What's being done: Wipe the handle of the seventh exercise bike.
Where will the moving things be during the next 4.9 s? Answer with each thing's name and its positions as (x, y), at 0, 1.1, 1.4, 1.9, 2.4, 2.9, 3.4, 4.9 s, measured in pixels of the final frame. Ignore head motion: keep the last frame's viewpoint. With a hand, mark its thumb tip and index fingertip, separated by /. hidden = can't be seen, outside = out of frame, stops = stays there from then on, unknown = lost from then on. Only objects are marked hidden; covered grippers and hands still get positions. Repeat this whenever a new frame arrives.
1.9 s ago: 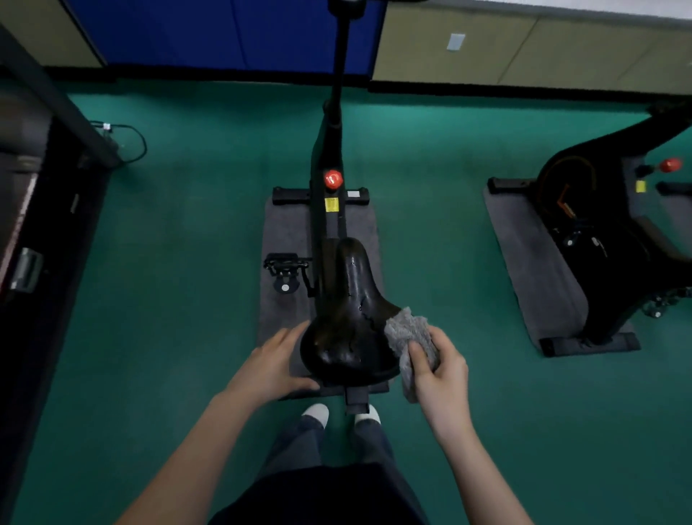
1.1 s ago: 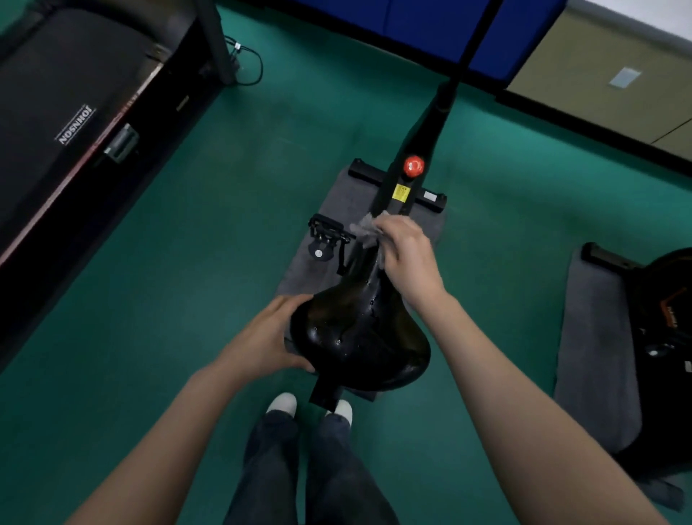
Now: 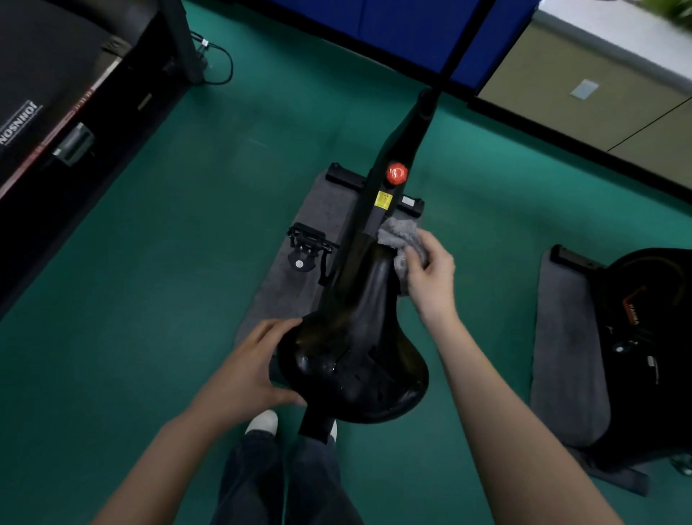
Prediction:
gray cleaning cloth: (401, 241) (435, 352) (434, 390) (436, 407) (394, 380) (369, 373) (350, 343) (286, 387)
left hand: (309, 407)/(305, 319) (306, 407)/(306, 323) (307, 407)/(305, 322) (307, 407)/(306, 323) (309, 408)/(309, 326) (305, 409)/(305, 319) (303, 413)/(293, 314) (313, 407)/(291, 330)
right hand: (410, 245)/(407, 230) (435, 358)/(429, 343) (434, 399)/(436, 384) (438, 412)/(436, 397) (414, 400)/(415, 372) (383, 397)/(379, 363) (369, 365)/(359, 330) (287, 391)/(276, 377)

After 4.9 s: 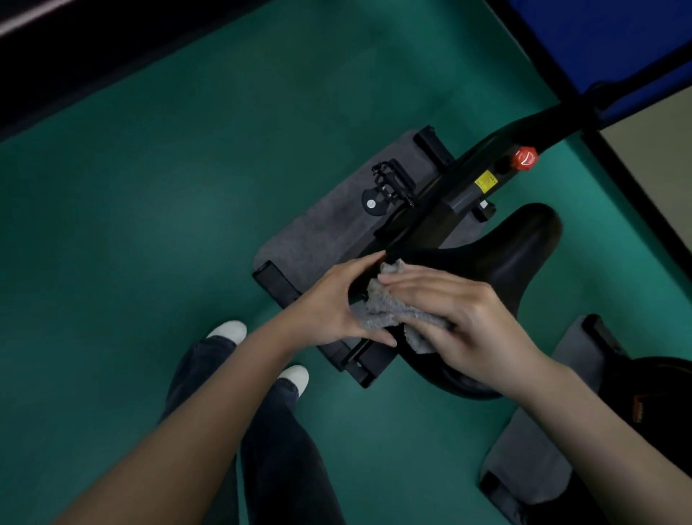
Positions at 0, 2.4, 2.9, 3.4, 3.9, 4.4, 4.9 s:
gray cleaning cloth: (394, 307) hidden hidden (488, 444) (443, 298) (401, 288) outside
left hand: (402, 344)/(387, 255) (372, 315)/(412, 251) unknown

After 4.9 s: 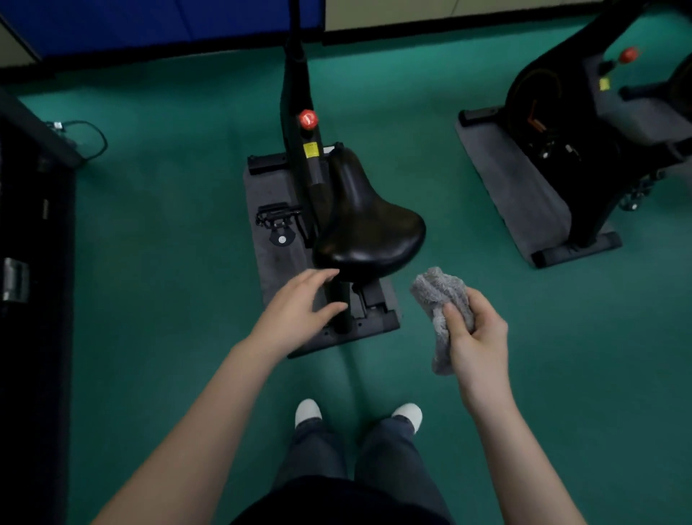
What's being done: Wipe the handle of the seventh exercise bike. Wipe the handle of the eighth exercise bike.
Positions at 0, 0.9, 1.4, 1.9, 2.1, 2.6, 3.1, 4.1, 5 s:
gray cleaning cloth: (442, 304) outside outside outside outside outside outside outside outside
left hand: (345, 303)/(337, 269) (619, 367)/(613, 326) (640, 265)/(626, 242) outside outside outside outside outside outside
right hand: (444, 304)/(439, 291) outside outside outside outside outside outside outside outside

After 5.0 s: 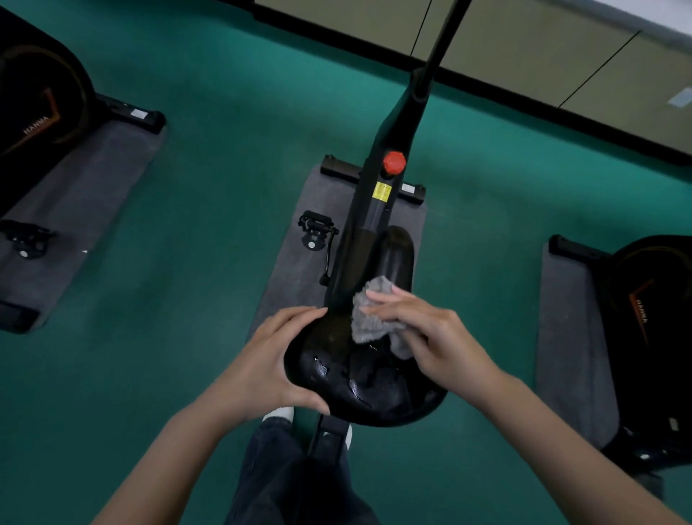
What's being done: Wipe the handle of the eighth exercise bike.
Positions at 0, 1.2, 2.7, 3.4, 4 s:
gray cleaning cloth: (376, 314) (444, 339) (359, 393) (354, 363) (305, 336)
left hand: (334, 417)/(334, 309) (336, 418)/(335, 312) (328, 411)/(329, 315) (330, 415)/(307, 312) (316, 409)/(296, 317)
right hand: (398, 325)/(371, 316) (449, 331)/(438, 326) (394, 412)/(357, 389) (390, 361)/(354, 348) (326, 331)/(291, 324)

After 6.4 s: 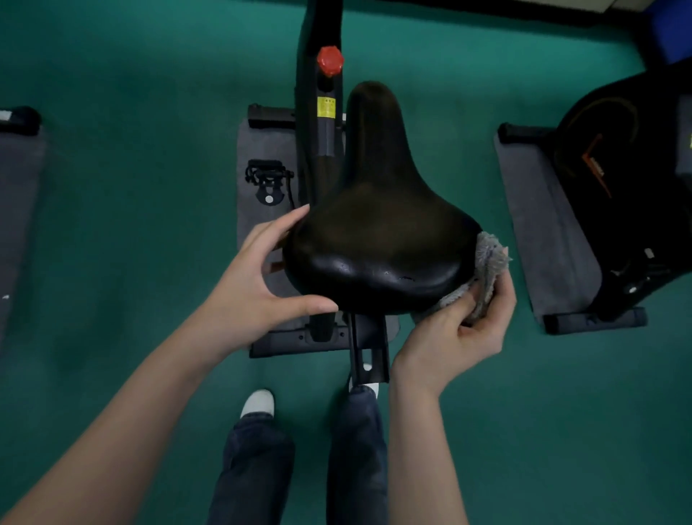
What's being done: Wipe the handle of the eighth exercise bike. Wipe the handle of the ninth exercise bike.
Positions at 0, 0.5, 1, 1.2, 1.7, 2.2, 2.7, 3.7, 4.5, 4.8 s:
gray cleaning cloth: hidden hidden (343, 313) (427, 282) (287, 284) (435, 412) outside outside outside outside
left hand: (339, 306)/(311, 206) (302, 289)/(311, 208) (293, 276)/(306, 209) (295, 277)/(306, 209) (289, 290)/(300, 216) (264, 291)/(286, 236) (333, 378)/(351, 319) outside outside outside

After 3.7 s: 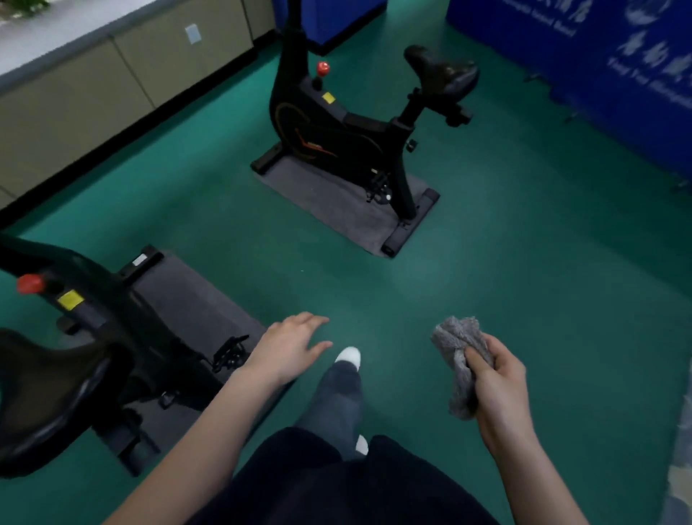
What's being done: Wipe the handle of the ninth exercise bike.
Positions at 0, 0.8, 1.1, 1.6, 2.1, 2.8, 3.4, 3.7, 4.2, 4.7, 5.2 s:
gray cleaning cloth: (460, 351) (475, 188) (552, 155) (597, 112) (549, 57) (489, 28) (417, 41) (440, 59) (411, 53) (461, 56) (447, 37)
left hand: (332, 338)/(328, 312) (372, 200)/(364, 194) (436, 169)/(422, 165) (494, 134)/(477, 131) (465, 93)/(449, 95) (451, 72)/(428, 78) (444, 72)/(428, 78) (445, 78)/(429, 83) (447, 73)/(431, 82) (453, 67)/(431, 84) (468, 72)/(432, 79)
right hand: (463, 348)/(455, 332) (479, 186)/(474, 176) (554, 154)/(548, 142) (598, 111)/(591, 102) (550, 58)/(546, 48) (491, 29)/(485, 26) (423, 36)/(412, 39) (450, 57)/(444, 61) (424, 50)/(414, 58) (461, 45)/(458, 58) (447, 37)/(440, 33)

